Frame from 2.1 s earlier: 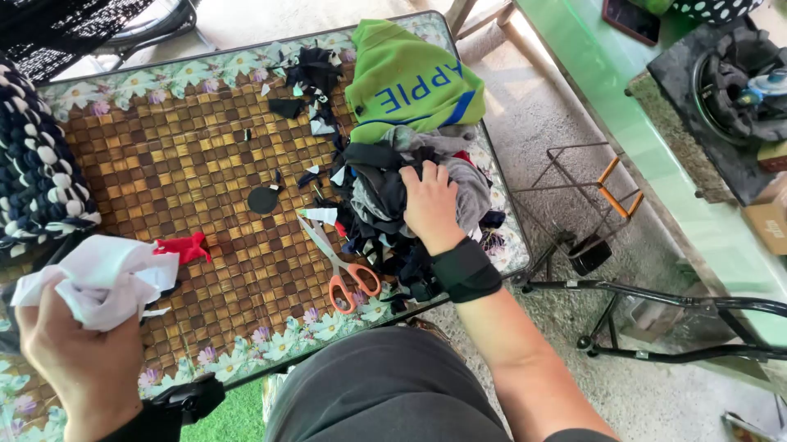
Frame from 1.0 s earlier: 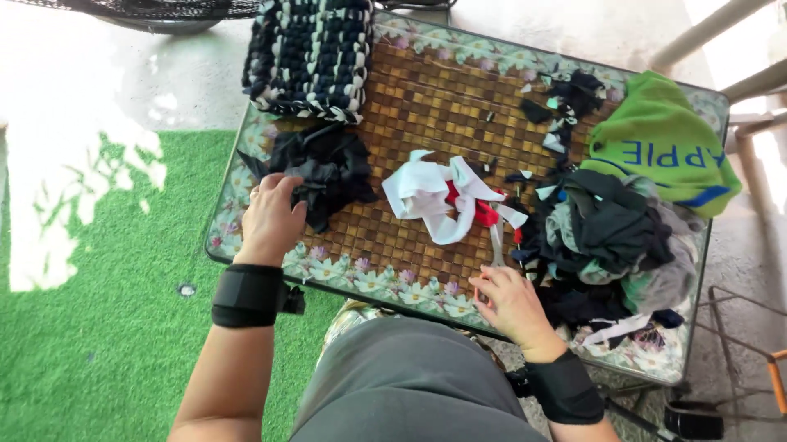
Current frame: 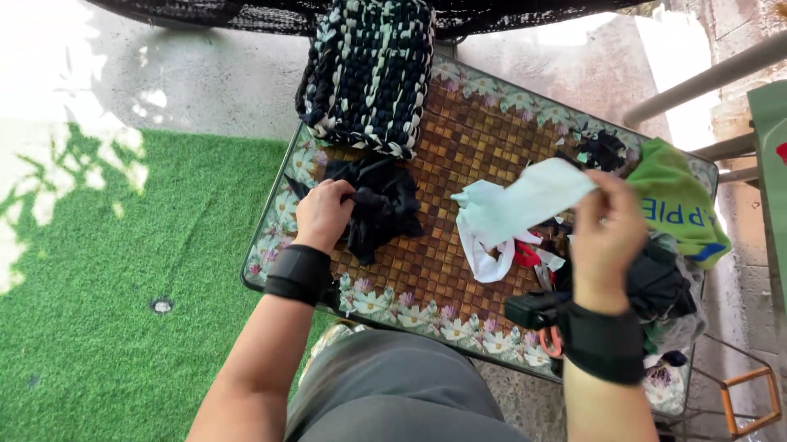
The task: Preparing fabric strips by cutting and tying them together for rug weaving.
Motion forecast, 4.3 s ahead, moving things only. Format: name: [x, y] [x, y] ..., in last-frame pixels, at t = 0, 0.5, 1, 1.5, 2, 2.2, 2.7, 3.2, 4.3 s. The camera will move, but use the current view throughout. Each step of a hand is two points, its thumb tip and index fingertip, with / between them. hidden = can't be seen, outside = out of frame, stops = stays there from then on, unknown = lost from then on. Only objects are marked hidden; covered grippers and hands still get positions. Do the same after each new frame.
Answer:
white fabric strip: [535, 199] [525, 250] [466, 257] [452, 272] [478, 246] [490, 250] [507, 239] [511, 232] [547, 275]
long black fabric strip: [353, 199] [435, 190] [414, 175] [341, 192] [422, 216] [352, 200] [376, 213] [374, 205] [408, 225]
left hand: [348, 197]/[349, 192] [449, 174]/[464, 157] [353, 135]/[361, 123] [442, 234]/[454, 219] [403, 187]/[406, 181] [431, 208]/[445, 198] [487, 225]/[491, 223] [450, 189]/[448, 188] [505, 227]/[527, 221]
right hand: [596, 194]/[593, 180] [556, 221]/[539, 218] [479, 230]/[481, 217] [493, 212]/[451, 223] [452, 242]/[469, 205] [514, 236]/[525, 216] [512, 254]/[524, 213] [592, 249]/[588, 260] [558, 228]/[555, 215]

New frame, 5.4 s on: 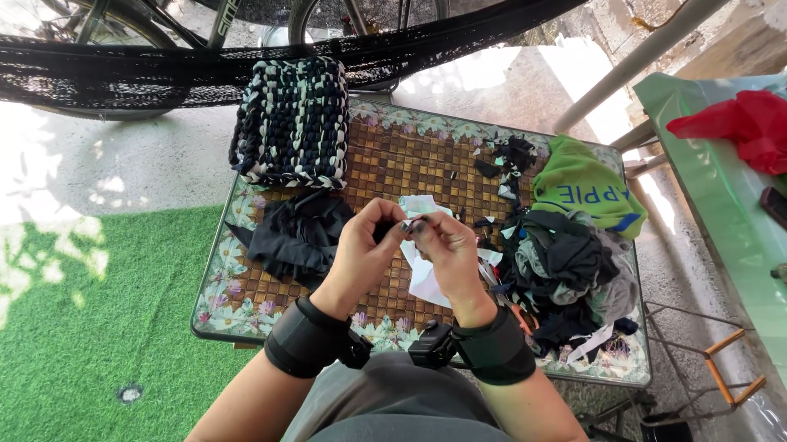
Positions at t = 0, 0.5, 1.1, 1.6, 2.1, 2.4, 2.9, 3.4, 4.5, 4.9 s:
left hand: [406, 228]/[402, 222] [399, 237]/[399, 232] [391, 218]/[391, 218] [414, 262]/[417, 247] [402, 257]/[400, 251] [405, 254]/[403, 245] [399, 249]/[405, 242] [397, 244]/[399, 246] [398, 263]/[393, 262] [402, 255]/[397, 258]
right hand: [416, 232]/[413, 225] [418, 230]/[412, 227] [414, 265]/[407, 257] [417, 256]/[415, 249] [419, 251]/[418, 247] [417, 249]/[416, 243] [421, 250]/[422, 241] [407, 264]/[410, 256] [427, 271]/[422, 271] [415, 274]/[420, 265]

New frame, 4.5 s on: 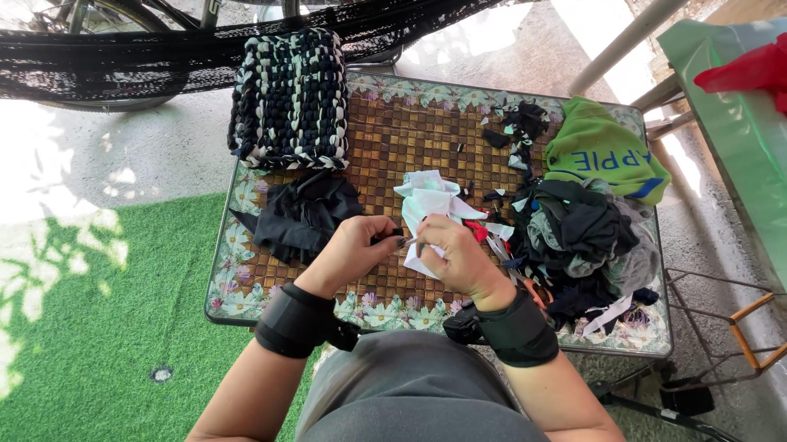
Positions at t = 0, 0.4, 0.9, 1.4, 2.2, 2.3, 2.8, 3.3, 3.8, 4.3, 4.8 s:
orange-handled scissors: [519, 279] [519, 279] [519, 279] [514, 270] [552, 290] [549, 282] [564, 279] [575, 293] [578, 292] [609, 257] [598, 245]
white fabric strip: [419, 257] [430, 259] [432, 248] [447, 248] [478, 265] [484, 271] [503, 281] [508, 286] [516, 287] [516, 290] [528, 280]
long black fabric strip: [293, 235] [295, 235] [301, 236] [314, 228] [404, 235] [408, 240] [431, 246] [442, 252] [448, 255] stops
left hand: [397, 242]/[393, 241] [401, 233]/[396, 237] [403, 242]/[403, 240] [407, 218]/[410, 217] [510, 220]/[509, 216] [520, 224]/[518, 220] [540, 240]/[538, 236] [553, 248]/[546, 245] [559, 256]/[555, 252] [556, 257]/[542, 263] [548, 264]/[540, 256]
right hand: [427, 249]/[422, 249] [415, 252]/[420, 243] [428, 259]/[427, 251] [519, 300]/[531, 292] [539, 322]/[532, 306] [538, 321]/[533, 305] [553, 311]/[547, 302] [567, 318]/[560, 318] [569, 318]/[561, 317] [564, 286]/[577, 275] [563, 271]/[575, 267]

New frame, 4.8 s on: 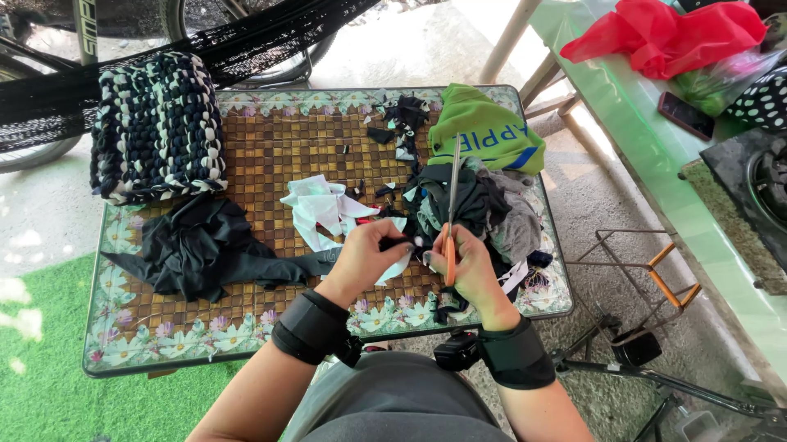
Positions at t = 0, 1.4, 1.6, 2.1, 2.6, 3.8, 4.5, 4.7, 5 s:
orange-handled scissors: [451, 223] [430, 285] [419, 278] [409, 280] stops
white fabric strip: [392, 270] [344, 261] [340, 261] [367, 270] [572, 235] [592, 213] [519, 243] stops
long black fabric strip: [301, 265] [291, 243] [270, 263] [283, 256] [483, 259] [483, 207] [363, 279] [392, 274] [397, 269]
left hand: [408, 250]/[400, 245] [289, 190]/[290, 188] [287, 200]/[291, 195] [286, 270]/[292, 242] [195, 253]/[196, 249] [314, 276]/[320, 268] [358, 292]/[364, 285] [329, 259]/[332, 257] [340, 227]/[342, 227]
right hand: [430, 255]/[440, 249] [439, 300]/[447, 291] [434, 300]/[441, 298] [335, 248]/[327, 245] [623, 164]/[601, 175] [714, 83]/[717, 83] [368, 285]/[359, 274] [394, 285]/[394, 281] [400, 280]/[398, 271]

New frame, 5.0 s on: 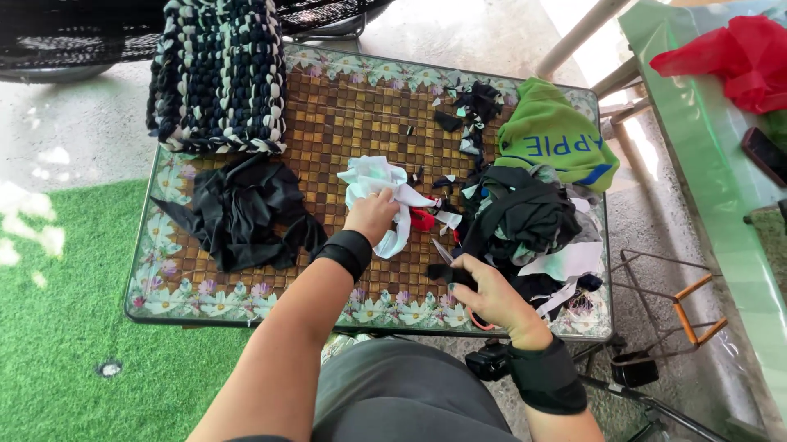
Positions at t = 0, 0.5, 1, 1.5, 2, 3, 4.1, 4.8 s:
long black fabric strip: [453, 275] [419, 240] [419, 213] [418, 213] [432, 215] stops
white fabric strip: [375, 187] [367, 182] [275, 222] [277, 229] [296, 223] [292, 232] [290, 241] [290, 249]
left hand: [388, 213]/[389, 213] [361, 193]/[368, 185] [280, 202]/[283, 159] [289, 190]/[285, 188] [300, 188]/[296, 183] [296, 193]/[297, 188] [307, 198]/[308, 194] [317, 220]/[315, 213]
right hand: [455, 288]/[452, 276] [411, 248]/[409, 241] [329, 182]/[327, 171] [326, 192]/[332, 178] [334, 195]/[332, 192] [322, 204]/[324, 201] [317, 234]/[310, 228] [326, 228]/[328, 214]

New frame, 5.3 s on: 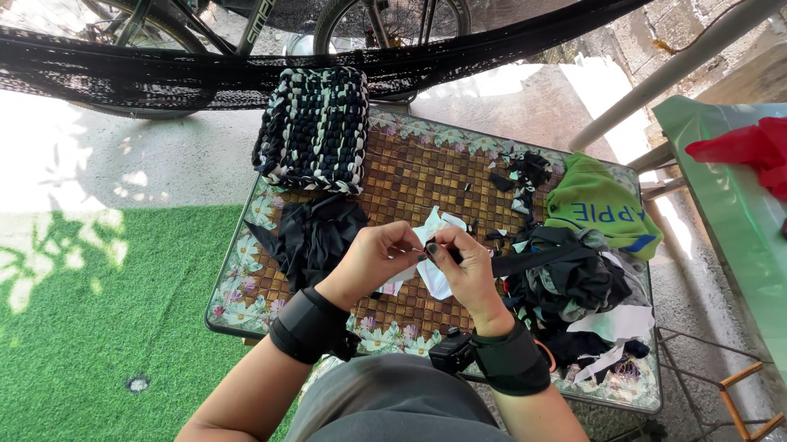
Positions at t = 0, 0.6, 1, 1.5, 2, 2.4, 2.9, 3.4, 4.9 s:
orange-handled scissors: [531, 341] [531, 341] [531, 341] [531, 341] [531, 341] [531, 341] [547, 344] [580, 339] [594, 338]
long black fabric strip: [529, 260] [529, 261] [526, 258] [515, 256] [534, 256] [511, 256] [540, 265] [563, 264] [569, 262]
white fabric strip: [398, 275] [405, 274] [402, 270] [397, 262] [427, 245] [437, 253] [440, 263] [441, 268] [446, 278]
left hand: [420, 257]/[416, 251] [417, 249]/[421, 244] [420, 242]/[420, 247] [405, 217]/[399, 221] [429, 267]/[415, 268] [433, 253]/[433, 251] [479, 261]/[477, 256] [522, 278]/[521, 275] [531, 286]/[525, 285]
right hand: [431, 247]/[432, 244] [431, 253]/[432, 247] [428, 254]/[434, 244] [426, 286]/[426, 280] [450, 287]/[449, 278] [533, 323]/[534, 318] [541, 374]/[551, 365] [548, 368]/[541, 350] [559, 349]/[550, 350]

